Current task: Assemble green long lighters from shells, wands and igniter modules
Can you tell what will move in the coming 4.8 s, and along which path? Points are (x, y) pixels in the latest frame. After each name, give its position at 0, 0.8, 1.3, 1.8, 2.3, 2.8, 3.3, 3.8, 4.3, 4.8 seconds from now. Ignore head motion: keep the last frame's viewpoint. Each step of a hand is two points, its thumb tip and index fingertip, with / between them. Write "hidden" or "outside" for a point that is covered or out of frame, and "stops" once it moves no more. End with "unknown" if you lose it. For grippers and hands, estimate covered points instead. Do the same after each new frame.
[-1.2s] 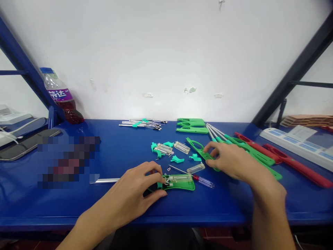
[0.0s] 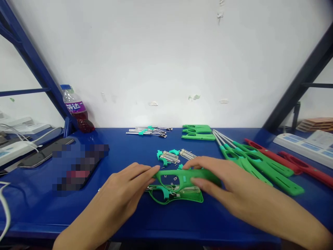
green long lighter body with metal wand: (158, 192) (152, 194) (152, 193) (152, 193) (150, 194) (146, 183) (152, 175) (154, 184) (156, 186) (158, 194)
green lighter shell half: (186, 178) (175, 192) (174, 192) (173, 193) (173, 189) (168, 180) (177, 177) (180, 184) (183, 184) (185, 194)
left hand: (150, 180)/(163, 169) (146, 191)/(152, 192) (146, 188)/(152, 195) (145, 189)/(151, 196) (140, 190)/(147, 194) (135, 180)/(145, 180) (140, 174)/(146, 164) (145, 184)/(153, 180) (143, 182)/(155, 178) (138, 194)/(159, 188)
right hand: (194, 180)/(183, 171) (186, 199)/(173, 190) (185, 198)/(174, 186) (183, 197)/(174, 186) (185, 195)/(173, 185) (171, 187)/(171, 187) (181, 182)/(180, 186) (183, 188)/(172, 186) (179, 187)/(183, 200) (185, 200)/(181, 213)

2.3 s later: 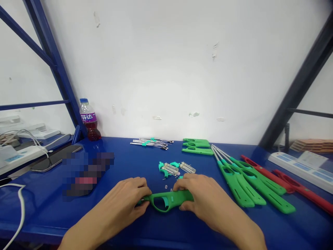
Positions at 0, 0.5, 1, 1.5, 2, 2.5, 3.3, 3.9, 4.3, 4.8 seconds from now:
green long lighter body with metal wand: (152, 203) (151, 191) (156, 184) (158, 191) (161, 193) (161, 201) (158, 193) (154, 189) (152, 188) (146, 201)
green lighter shell half: (174, 199) (171, 188) (179, 186) (181, 191) (184, 191) (185, 201) (185, 191) (181, 180) (175, 183) (170, 193)
left hand: (143, 198)/(149, 203) (142, 187)/(151, 187) (146, 182)/(151, 173) (151, 191)/(157, 188) (150, 188)/(160, 185) (143, 201)/(162, 195) (148, 190)/(164, 182) (141, 190)/(156, 190) (152, 193)/(162, 177) (158, 204)/(163, 182)
right hand: (184, 206)/(174, 196) (173, 195)/(173, 196) (182, 191)/(180, 196) (183, 196)/(174, 194) (180, 194)/(182, 208) (184, 207)/(180, 219) (185, 191)/(178, 183) (181, 180)/(181, 180) (170, 182)/(176, 181) (171, 195)/(165, 190)

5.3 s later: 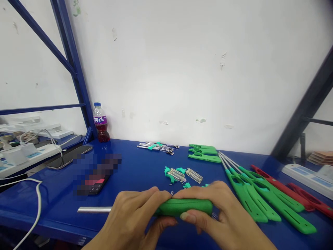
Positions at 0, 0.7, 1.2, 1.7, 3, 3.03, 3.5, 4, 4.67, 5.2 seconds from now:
green long lighter body with metal wand: (158, 209) (154, 207) (152, 193) (142, 193) (162, 217) (163, 216) (160, 221) stops
green lighter shell half: (180, 205) (176, 203) (170, 188) (160, 186) (177, 217) (177, 217) (177, 223) stops
small screwdriver with clear purple and red handle: (211, 212) (211, 212) (211, 212) (209, 209) (205, 174) (205, 173) (223, 172) (225, 178) (263, 186) (227, 194)
left hand: (169, 213)/(170, 198) (164, 206)/(171, 195) (160, 193)/(170, 186) (158, 192)/(163, 181) (175, 238)/(183, 211) (175, 239)/(183, 210) (166, 185)/(166, 184) (161, 182)/(161, 186) (157, 191)/(156, 203) (184, 202)/(178, 208)
right hand: (176, 214)/(168, 201) (178, 217)/(167, 199) (198, 183)/(188, 186) (205, 207)/(204, 205) (204, 175)/(201, 177) (205, 174)/(201, 175) (227, 178)/(215, 169) (229, 180)/(220, 183) (253, 172)/(244, 181) (218, 186)/(224, 184)

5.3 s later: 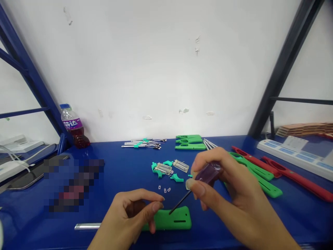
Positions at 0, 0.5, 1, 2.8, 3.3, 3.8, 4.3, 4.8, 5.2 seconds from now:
green long lighter body with metal wand: (148, 222) (148, 222) (148, 222) hidden (138, 218) (138, 219) (137, 220) (136, 216) (138, 214)
green lighter shell half: (163, 219) (163, 219) (163, 219) hidden (159, 217) (159, 217) (161, 217) (160, 210) (159, 206)
small screwdriver with clear purple and red handle: (194, 188) (187, 182) (190, 179) hidden hidden hidden (195, 197) (185, 179) (179, 178)
right hand: (186, 180)/(190, 176) (183, 177)/(185, 174) (189, 169)/(190, 167) (196, 195)/(175, 200) (195, 194)/(173, 197) (193, 197)/(171, 196) (191, 194)/(168, 181) (181, 173)/(170, 166) (180, 166)/(168, 160)

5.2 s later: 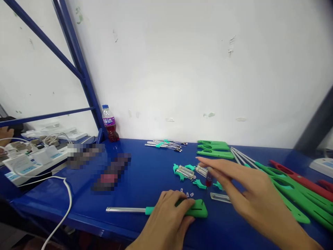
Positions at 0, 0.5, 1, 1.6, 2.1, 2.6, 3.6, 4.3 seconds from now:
green lighter shell half: (181, 207) (178, 202) stops
small screwdriver with clear purple and red handle: (209, 183) (202, 178) (202, 181) (207, 182) (203, 181) stops
left hand: (188, 217)/(198, 204) (185, 213)/(194, 199) (184, 211)/(195, 199) (184, 210)/(196, 199) (183, 210)/(195, 199) stops
right hand: (211, 171)/(197, 163) (205, 169)/(197, 161) (202, 171)/(198, 169) (201, 170)/(203, 174) (203, 169)/(195, 166) (200, 171)/(193, 166) (200, 170)/(188, 168) (204, 170)/(187, 163)

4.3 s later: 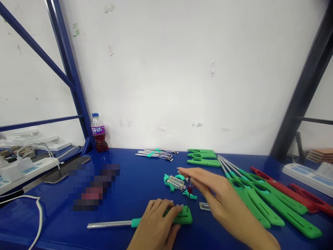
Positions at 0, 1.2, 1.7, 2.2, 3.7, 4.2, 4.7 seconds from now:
green long lighter body with metal wand: (146, 219) (145, 219) (144, 219) (144, 218) (146, 210) (167, 172) (149, 177)
green lighter shell half: (167, 215) (167, 215) (167, 214) (166, 214) (165, 207) (184, 177) (151, 194)
small screwdriver with clear purple and red handle: (190, 190) (192, 190) (193, 189) (193, 192) (196, 207) (220, 189) (209, 220)
right hand: (192, 179)/(176, 173) (187, 182)/(179, 181) (186, 182)/(179, 184) (184, 182)/(186, 183) (177, 213)/(180, 209) (199, 181)/(199, 187) (151, 229)/(144, 194)

